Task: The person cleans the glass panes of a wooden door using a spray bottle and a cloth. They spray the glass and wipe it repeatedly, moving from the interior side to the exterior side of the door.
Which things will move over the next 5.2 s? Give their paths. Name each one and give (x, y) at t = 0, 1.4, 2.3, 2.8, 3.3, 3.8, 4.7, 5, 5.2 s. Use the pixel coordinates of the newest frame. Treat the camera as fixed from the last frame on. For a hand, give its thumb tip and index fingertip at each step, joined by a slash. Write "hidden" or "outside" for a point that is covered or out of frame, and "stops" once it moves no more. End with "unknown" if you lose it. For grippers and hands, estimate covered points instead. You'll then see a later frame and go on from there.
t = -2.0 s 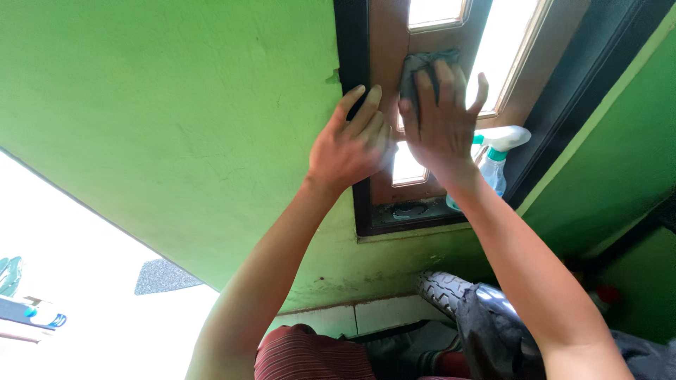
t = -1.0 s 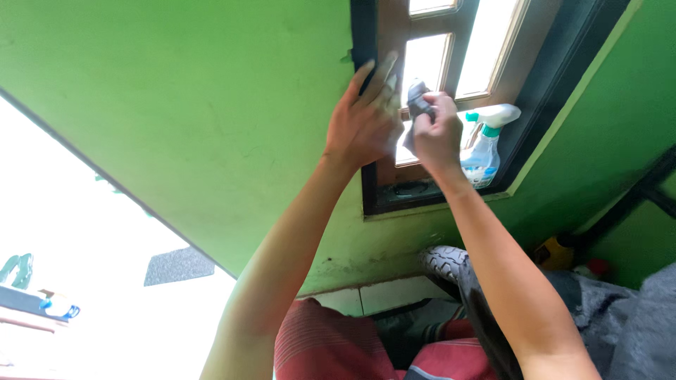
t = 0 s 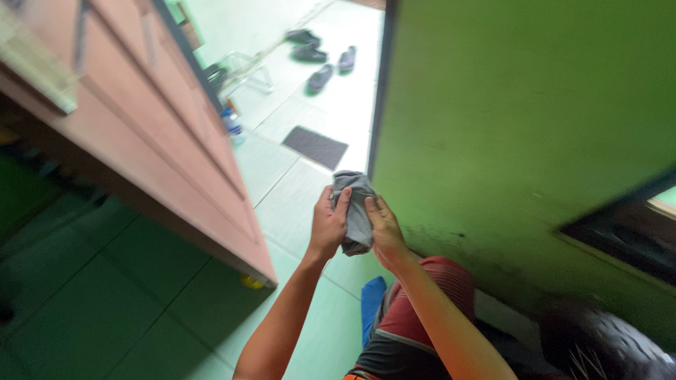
grey cleaning cloth: (355, 211) (409, 204) outside outside outside outside outside outside outside
left hand: (349, 190)/(353, 189) (401, 202)/(400, 190) outside outside outside outside outside outside outside
right hand: (370, 198)/(358, 193) (432, 214)/(426, 202) outside outside outside outside outside outside outside

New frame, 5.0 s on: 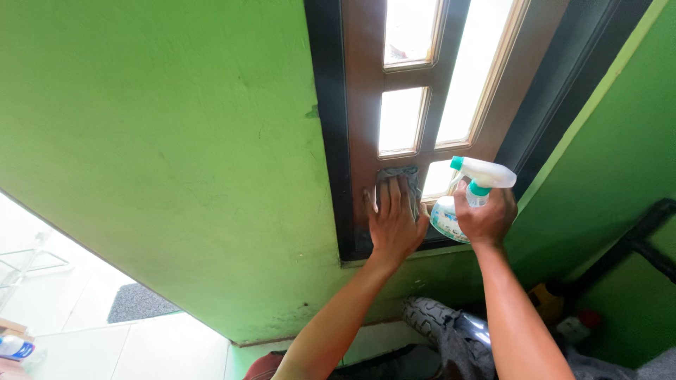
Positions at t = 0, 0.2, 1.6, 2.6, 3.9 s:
grey cleaning cloth: (397, 186) (391, 204) (391, 203) (392, 202) (396, 193)
left hand: (418, 208)/(399, 178) (410, 226)/(392, 197) (411, 226)/(393, 198) (407, 223)/(392, 197) (413, 218)/(395, 190)

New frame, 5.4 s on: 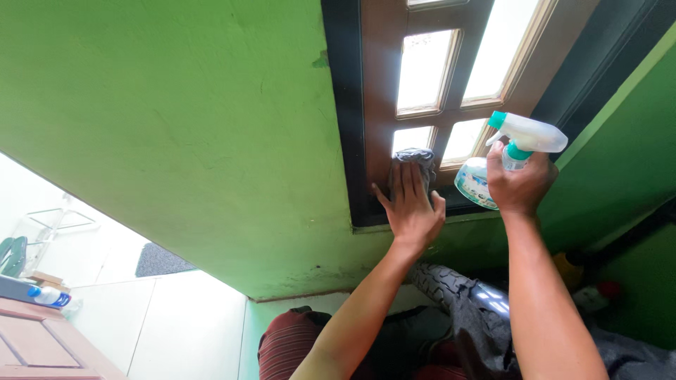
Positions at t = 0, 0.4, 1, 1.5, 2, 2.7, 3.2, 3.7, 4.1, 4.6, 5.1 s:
grey cleaning cloth: (412, 168) (412, 171) (413, 164) (420, 146) (414, 153) (407, 164) (412, 158) (408, 169) (409, 165) (408, 167) (408, 173)
spray bottle with white and teal trigger: (507, 163) (504, 165) (503, 165) (510, 160) (506, 164) (506, 162) (505, 163) (500, 163) (497, 165) (495, 168) (492, 171)
left hand: (435, 191)/(412, 158) (433, 197)/(410, 163) (431, 188)/(418, 155) (439, 179)/(424, 147) (440, 185)/(417, 149) (434, 194)/(418, 159) (437, 188)/(420, 153) (432, 193)/(417, 161) stops
right hand: (500, 146)/(513, 136) (495, 149)/(506, 142) (493, 146)/(506, 140) (501, 146)/(512, 136) (498, 148)/(512, 138) (498, 147)/(510, 139) (493, 146)/(506, 141) (490, 146)/(505, 139) (489, 146)/(504, 136) (484, 151)/(499, 140) (482, 153)/(498, 141)

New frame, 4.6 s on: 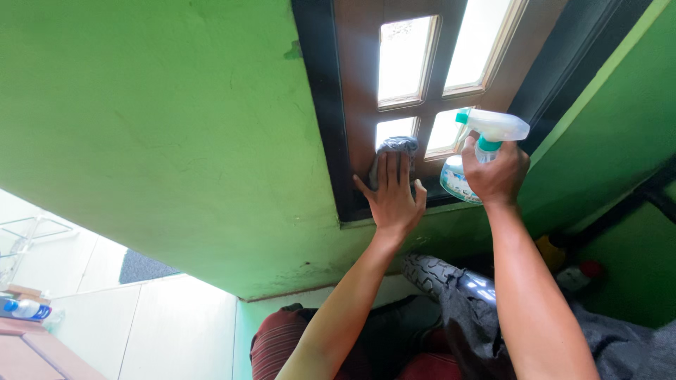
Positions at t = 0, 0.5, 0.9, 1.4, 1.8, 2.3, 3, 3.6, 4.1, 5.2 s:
grey cleaning cloth: (394, 157) (393, 163) (393, 160) (395, 160) (394, 162) (394, 157) (399, 141) (394, 162) (394, 160) (398, 143)
left hand: (418, 182)/(403, 149) (417, 186)/(402, 155) (417, 181)/(401, 150) (422, 176)/(403, 147) (423, 182)/(402, 152) (424, 177)/(402, 148) (430, 167)/(407, 138) (428, 178)/(404, 150) (430, 177)/(404, 149) (429, 169)/(408, 140)

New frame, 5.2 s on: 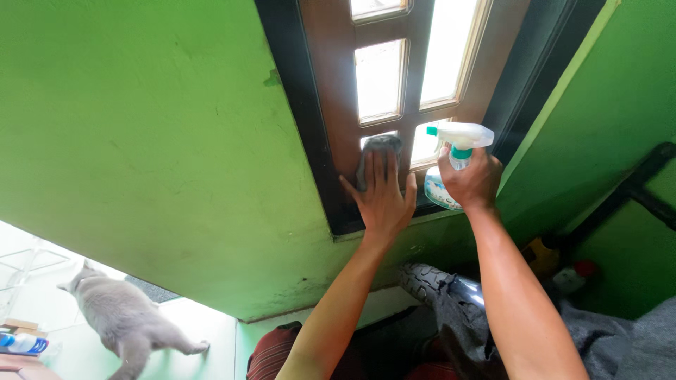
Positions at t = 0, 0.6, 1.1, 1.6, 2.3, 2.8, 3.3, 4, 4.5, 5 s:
grey cleaning cloth: (379, 156) (378, 155) (380, 159) (378, 169) (378, 177) (360, 192) (347, 199) (353, 192) (340, 199) (297, 209)
spray bottle with white and teal trigger: (455, 165) (454, 165) (456, 163) (452, 164) (454, 167) (429, 174) (391, 177) stops
left hand: (410, 178)/(389, 152) (409, 177)/(388, 149) (408, 182)/(387, 157) (409, 188)/(386, 162) (385, 198)/(384, 178) (355, 211)/(356, 194) (338, 220)/(343, 213) (342, 211)/(347, 201) (327, 216)/(331, 210) (288, 237)/(280, 230)
right hand: (444, 148)/(457, 139) (445, 146)/(456, 136) (445, 146)/(457, 139) (444, 146)/(455, 138) (441, 152)/(453, 143) (418, 155)/(430, 150) (390, 172)/(403, 148) (409, 175)/(424, 158) (366, 206)/(383, 188) (299, 229)/(317, 211)

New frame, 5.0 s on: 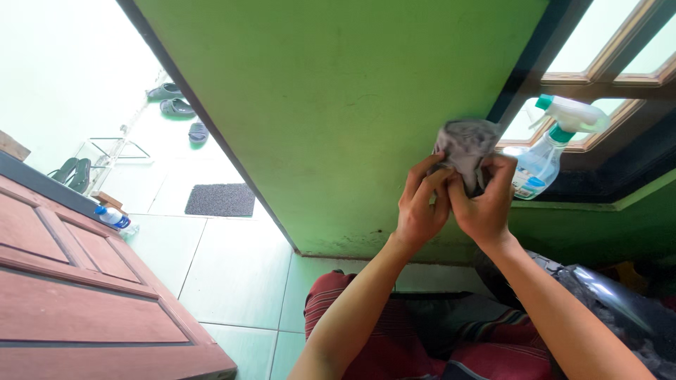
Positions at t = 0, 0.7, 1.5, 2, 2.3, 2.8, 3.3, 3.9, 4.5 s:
grey cleaning cloth: (465, 152) (622, 210) (640, 122) (593, 130) (587, 130) (596, 127) (590, 135) (578, 142) (598, 123)
spray bottle with white and teal trigger: (546, 151) (546, 151) (542, 150) (526, 167) (519, 174) (523, 169) (521, 172) (532, 161) (516, 165)
left hand: (445, 178)/(447, 168) (508, 202)/(510, 183) (559, 165)/(544, 148) (545, 165)/(547, 155) (536, 171)/(538, 152) (542, 167)/(544, 149) (540, 169)/(542, 144) (560, 157)/(554, 134) (535, 159)/(540, 145)
right hand: (453, 174)/(483, 160) (658, 206)/(643, 194) (615, 122)/(654, 123) (551, 165)/(584, 130) (547, 160)/(582, 124) (553, 150)/(605, 117) (537, 160)/(590, 126) (536, 160)/(576, 136) (539, 148)/(587, 116)

